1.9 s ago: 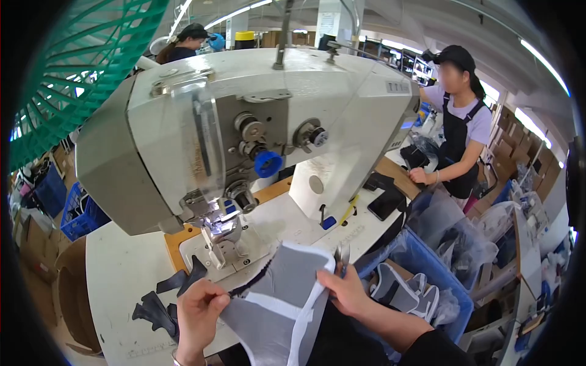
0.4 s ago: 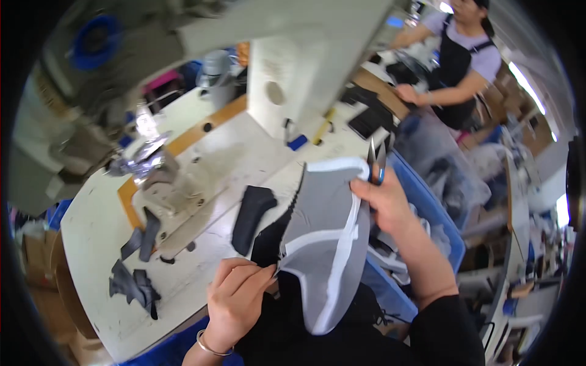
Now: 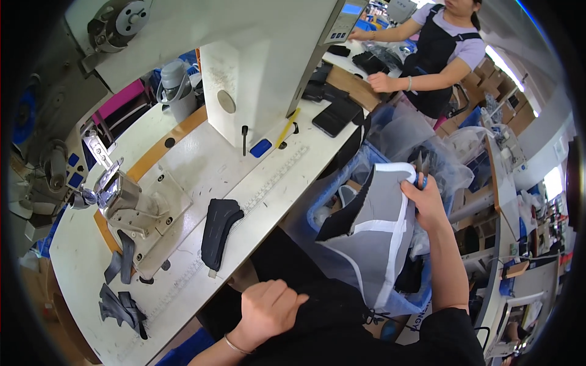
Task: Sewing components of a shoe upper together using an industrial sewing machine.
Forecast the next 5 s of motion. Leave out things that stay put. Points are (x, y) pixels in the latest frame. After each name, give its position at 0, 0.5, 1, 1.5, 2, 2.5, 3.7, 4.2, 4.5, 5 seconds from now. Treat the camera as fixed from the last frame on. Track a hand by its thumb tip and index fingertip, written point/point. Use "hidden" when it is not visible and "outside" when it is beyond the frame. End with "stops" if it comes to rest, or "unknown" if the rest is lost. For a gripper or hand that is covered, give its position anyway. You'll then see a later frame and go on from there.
grey shoe upper with white and black trim: (375, 229) (414, 255) hidden hidden hidden hidden hidden hidden hidden hidden
grey shoe upper with white and black trim: hidden hidden hidden (385, 237) (373, 215) (354, 260) (256, 275) (265, 267) (265, 267) (289, 286)
thread snips with blue handle: (421, 174) (448, 203) (434, 197) (421, 192) (410, 187) (379, 202) (308, 190) (309, 184) (311, 187) hidden
left hand: (309, 299)/(290, 300) (354, 294)/(361, 286) (321, 285)/(307, 288) (294, 288)/(287, 292) (321, 289)/(314, 280) (342, 278)/(316, 234) (179, 260)/(212, 250) (232, 281)/(236, 267) (234, 284)/(235, 270) (267, 318)/(266, 316)
right hand: (399, 182)/(398, 175) (430, 215)/(430, 204) (401, 224)/(402, 210) (350, 236)/(349, 220) (399, 199)/(395, 184) (377, 225)/(358, 212) (291, 221)/(293, 208) (292, 210)/(294, 201) (295, 210)/(295, 203) (416, 178)/(382, 223)

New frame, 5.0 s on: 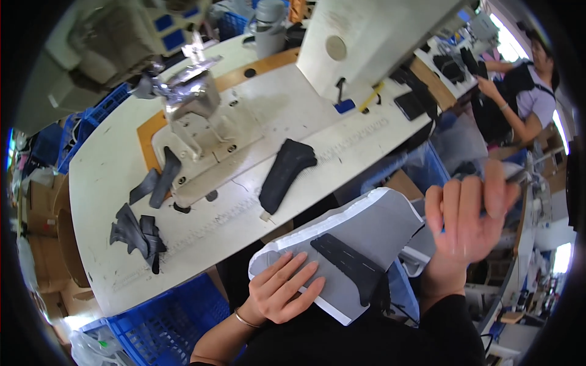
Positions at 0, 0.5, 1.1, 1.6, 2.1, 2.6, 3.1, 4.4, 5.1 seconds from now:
grey shoe upper with white and black trim: (348, 252) (361, 257) (355, 243) (365, 246) (391, 242) (359, 254) (329, 203) (285, 272) (246, 183)
thread snips with blue handle: hidden hidden hidden hidden (406, 192) (372, 182) (425, 177) (358, 198) (270, 87)
left hand: (310, 281)/(315, 278) (314, 273)/(324, 265) (307, 241)/(314, 231) (310, 226)/(327, 228) (349, 222)/(360, 224) (345, 216)/(364, 223) (265, 211)/(309, 201) (324, 284)/(280, 257) (184, 142)/(177, 146)
right hand: (512, 175)/(486, 202) (548, 253)/(532, 296) unknown

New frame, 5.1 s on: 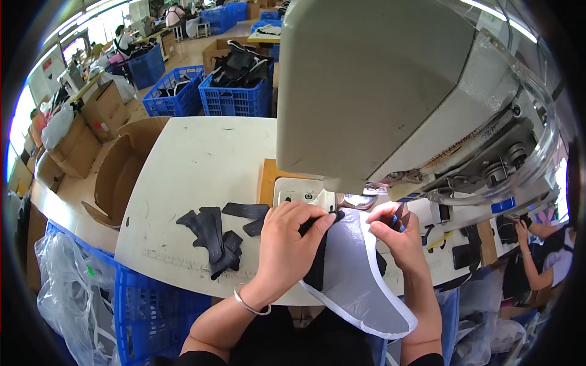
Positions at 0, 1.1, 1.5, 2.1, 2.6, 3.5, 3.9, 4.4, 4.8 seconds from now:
grey shoe upper with white and black trim: (353, 273) (356, 265) (361, 263) (356, 269) stops
thread snips with blue handle: (399, 220) (392, 215) (392, 214) (398, 275) (348, 212) stops
left hand: (328, 221)/(320, 219) (321, 202)/(314, 197) (338, 206)/(329, 203) (330, 211)/(328, 204) (334, 214)/(332, 211) (337, 219)/(334, 216) stops
right hand: (369, 226)/(369, 222) (370, 206)/(372, 208) (372, 206)/(375, 203) (392, 293)/(399, 243) (373, 225)/(360, 205) (369, 221)/(358, 204) (370, 222)/(359, 206) (370, 226)/(360, 211) (370, 222)/(362, 212)

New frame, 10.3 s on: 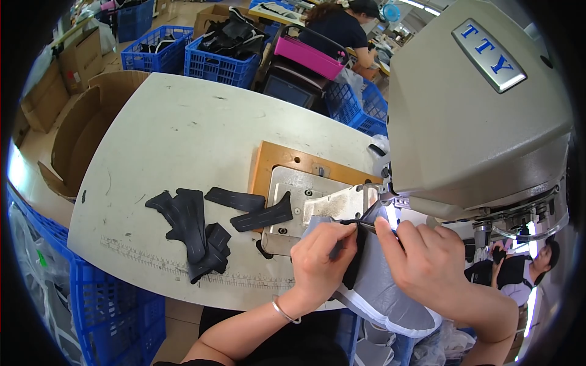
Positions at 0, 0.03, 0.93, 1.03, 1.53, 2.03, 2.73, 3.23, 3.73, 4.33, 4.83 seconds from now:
thread snips with blue handle: (370, 228) (370, 228) (385, 230) (382, 229) (371, 225) (370, 227) (370, 228) (369, 228) (380, 231) (373, 230) (365, 230)
left hand: (349, 235)/(351, 226) (349, 235)/(350, 227) (353, 222)/(350, 215) (351, 223)/(348, 216) (352, 228)/(350, 220) (349, 231)/(349, 224) (349, 230)/(348, 225) (349, 234)/(349, 227) (346, 234)/(343, 229) (347, 229)/(347, 220) (345, 234)/(345, 226)
right hand: (397, 238)/(390, 224) (396, 238)/(390, 225) (407, 241)/(402, 222) (403, 241)/(399, 221) (395, 233)/(389, 223) (392, 230)/(391, 231) (397, 236)/(390, 229) (394, 233)/(390, 230) (399, 237)/(394, 230) (395, 237)/(390, 226) (388, 235)/(384, 232)

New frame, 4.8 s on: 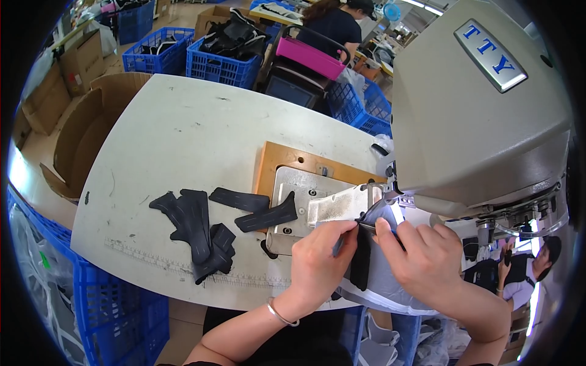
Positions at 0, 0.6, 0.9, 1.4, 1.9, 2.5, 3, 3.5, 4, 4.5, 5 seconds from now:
grey shoe upper with white and black trim: (377, 265) (376, 265) (376, 264) (376, 266) (375, 261) (373, 260) (364, 262) stops
thread snips with blue handle: (370, 229) (370, 231) (370, 232) (369, 232) (375, 238) (378, 230) (359, 229) (358, 233) (356, 231) (360, 240) (362, 237)
left hand: (350, 233)/(350, 224) (348, 237)/(349, 230) (345, 239)/(346, 231) (345, 239)/(346, 232) (331, 244)/(331, 239) (342, 225)/(342, 218) (336, 233)/(336, 225) (336, 234)/(337, 227) (335, 235)/(336, 229) (340, 241)/(339, 236) (337, 239)/(336, 236)
right hand: (393, 233)/(389, 230) (393, 234)/(393, 238) (396, 236)/(392, 234) (391, 233)/(393, 237) (394, 240)/(392, 240) (385, 247)/(394, 226) (385, 241)/(378, 228) (376, 242)/(378, 230) (378, 236)/(382, 239) (382, 244)/(382, 245) (387, 244)/(382, 236)

